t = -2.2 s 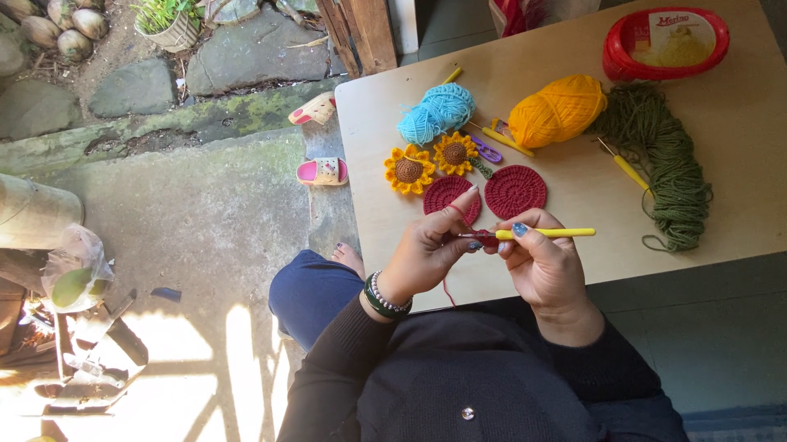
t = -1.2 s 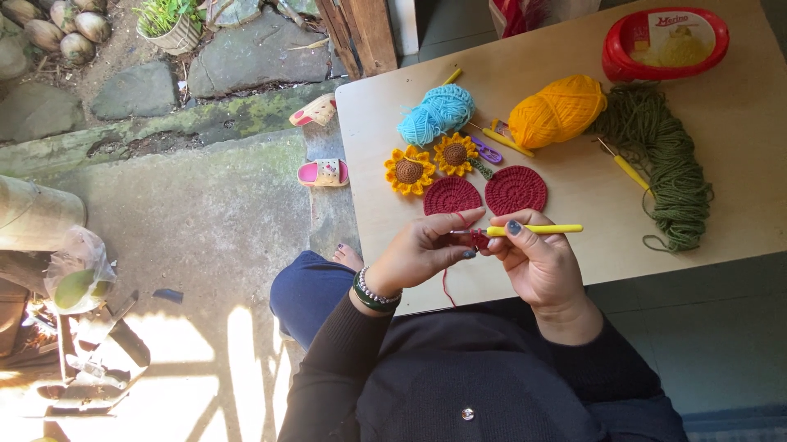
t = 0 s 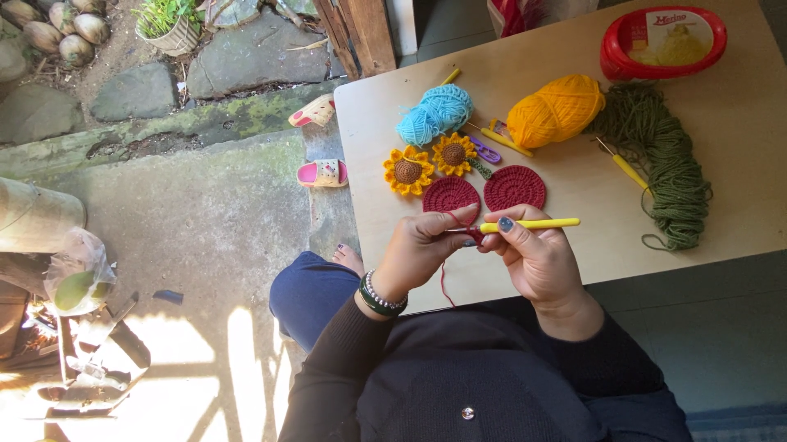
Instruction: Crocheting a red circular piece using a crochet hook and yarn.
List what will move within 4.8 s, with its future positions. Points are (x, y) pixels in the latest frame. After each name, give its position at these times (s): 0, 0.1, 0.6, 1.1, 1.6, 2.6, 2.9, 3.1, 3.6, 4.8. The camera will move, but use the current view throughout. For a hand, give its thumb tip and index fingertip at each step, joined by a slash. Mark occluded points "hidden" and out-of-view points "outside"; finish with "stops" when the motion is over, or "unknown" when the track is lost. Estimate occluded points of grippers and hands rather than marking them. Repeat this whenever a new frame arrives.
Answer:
yellow-handled crochet hook: (519, 225) (520, 224) (517, 221) (517, 219) (518, 217) (537, 234) (549, 244) (556, 251) (549, 240) (534, 235)
small red crochet piece with yarn: (473, 236) (474, 234) (471, 224) (472, 221) (470, 220) (472, 231) (473, 246) (473, 253) (481, 254) (482, 230)
left hand: (476, 241)/(475, 207) (477, 238)/(471, 202) (470, 228)/(464, 192) (472, 228)/(462, 182) (467, 226)/(457, 179) (473, 240)/(464, 188) (473, 253)/(475, 204) (469, 256)/(483, 221) (481, 253)/(491, 216) (481, 233)/(463, 179)
right hand: (507, 220)/(492, 210) (509, 221)/(494, 210) (509, 218)/(494, 207) (507, 213)/(496, 202) (503, 210)/(492, 201) (523, 236)/(513, 221) (524, 251)/(515, 239) (531, 261)/(520, 246) (538, 244)/(517, 243) (519, 231)/(502, 220)

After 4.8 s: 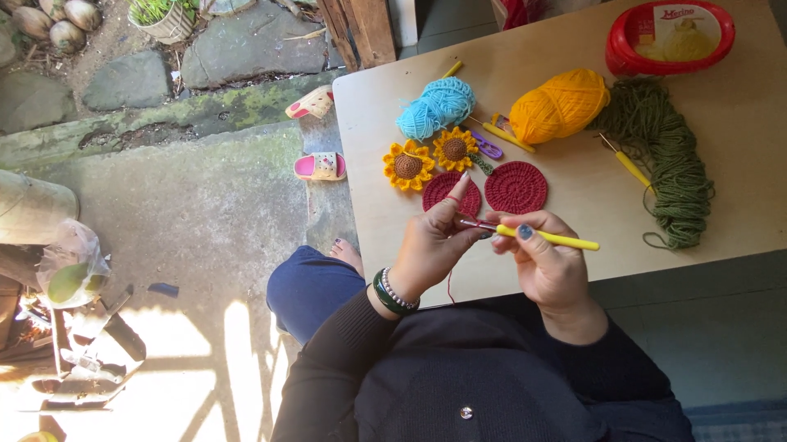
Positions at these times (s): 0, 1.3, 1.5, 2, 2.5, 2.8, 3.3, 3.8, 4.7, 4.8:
small red crochet piece with yarn: (483, 228) (491, 217) (487, 218) (482, 231) (486, 234) (485, 231) (486, 236) (486, 239) (494, 242) (492, 241)
left hand: (482, 231)/(466, 177) (489, 235)/(489, 198) (490, 230)/(487, 198) (484, 238)/(489, 177) (478, 250)/(477, 176) (481, 251)/(478, 179) (476, 251)/(475, 181) (483, 246)/(474, 174) (491, 252)/(485, 178) (488, 249)/(481, 178)
right hand: (522, 231)/(505, 219) (530, 220)/(519, 206) (524, 221)/(515, 207) (516, 228)/(500, 216) (523, 225)/(509, 218) (522, 218)/(507, 211) (525, 224)/(511, 217) (525, 227)/(507, 219) (529, 231)/(515, 224) (532, 229)/(517, 222)

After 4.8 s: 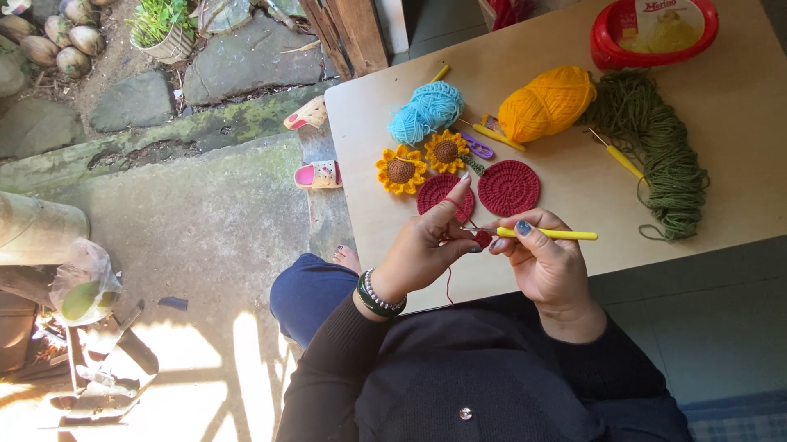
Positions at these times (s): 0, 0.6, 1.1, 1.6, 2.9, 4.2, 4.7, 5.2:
yellow-handled crochet hook: (535, 233) (519, 240) (535, 239) (543, 235) (559, 240) (555, 278) (546, 231) (541, 231)
left hand: (478, 247)/(468, 177) (481, 252)/(468, 169) (494, 257)/(470, 165) (489, 257)/(471, 168) (469, 243)/(479, 184) (468, 232)/(487, 196) (467, 241)/(492, 201) (483, 241)/(493, 213)
right hand: (521, 225)/(506, 218) (510, 232)/(493, 225) (525, 232)/(508, 226) (530, 227)/(516, 221) (527, 242)/(516, 241) (518, 270)/(514, 258) (541, 232)/(522, 225) (533, 230)/(516, 226)

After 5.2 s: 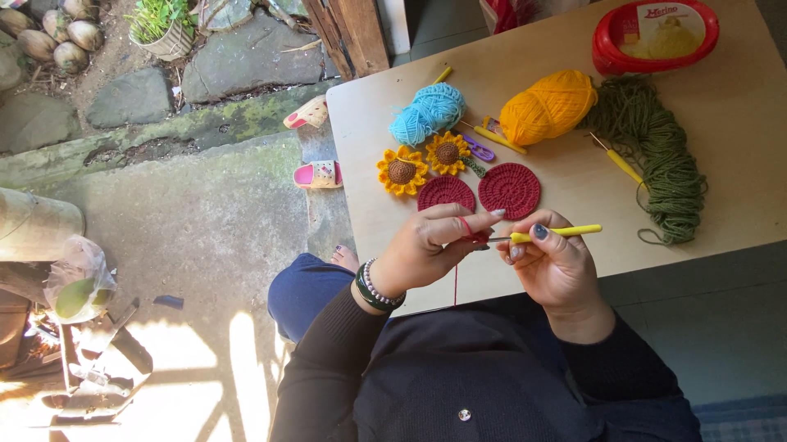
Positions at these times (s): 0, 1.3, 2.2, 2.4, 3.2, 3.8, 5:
yellow-handled crochet hook: (544, 233) (537, 230) (525, 229) (523, 223) (557, 253) (567, 265) (570, 264)
small red crochet piece with yarn: (478, 239) (485, 234) (483, 224) (480, 214) (487, 250) (478, 261) (481, 257)
left hand: (486, 242)/(497, 214) (478, 243)/(488, 200) (485, 227)/(485, 209) (480, 220)/(469, 170) (490, 261)/(492, 197) (477, 267)/(498, 226) (481, 266)/(506, 233)
right hand: (536, 232)/(519, 228) (526, 225)/(513, 216) (521, 220)/(507, 211) (517, 216)/(505, 204) (529, 262)/(521, 248) (544, 274)/(530, 266) (553, 271)/(538, 266)

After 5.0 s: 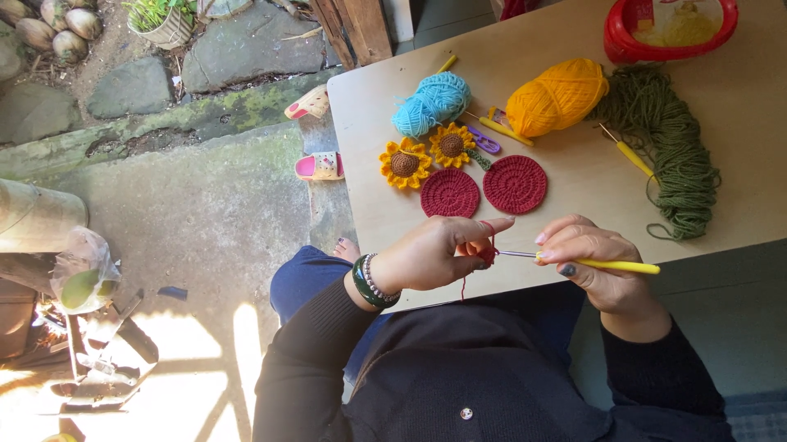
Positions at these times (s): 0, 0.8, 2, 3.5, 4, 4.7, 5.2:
yellow-handled crochet hook: (578, 262) (558, 295) (570, 258) (541, 234) (573, 266) (580, 259) (550, 253)
small red crochet piece with yarn: (486, 254) (483, 261) (480, 255) (501, 217) (495, 249) (483, 262) (492, 244)
left hand: (485, 262)/(512, 229) (485, 271)/(517, 220) (495, 268)/(524, 212) (501, 221)/(503, 190) (499, 268)/(503, 201) (485, 270)/(505, 240) (505, 247)/(505, 193)
right hand: (560, 269)/(544, 263) (526, 292)/(518, 286) (553, 261)/(532, 254) (535, 227)/(528, 212) (538, 269)/(538, 257) (565, 271)/(548, 261) (542, 249)/(527, 243)

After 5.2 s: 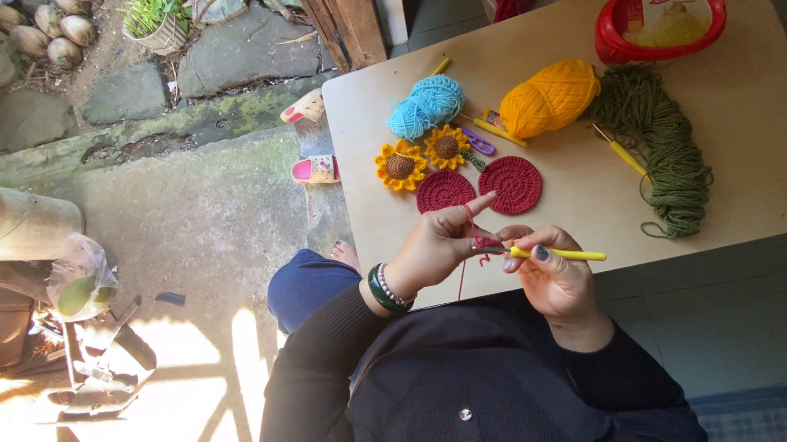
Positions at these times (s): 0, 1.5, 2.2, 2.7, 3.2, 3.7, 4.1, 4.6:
yellow-handled crochet hook: (545, 253) (552, 241) (537, 237) (530, 237) (528, 242) (541, 242) (540, 235) (534, 237)
right hand: (537, 249)/(522, 243) (544, 237)/(531, 229) (533, 231)/(521, 224) (526, 232)/(512, 224) (528, 236)/(511, 236) (536, 241)/(517, 234) (539, 232)/(523, 222) (534, 232)/(521, 224)

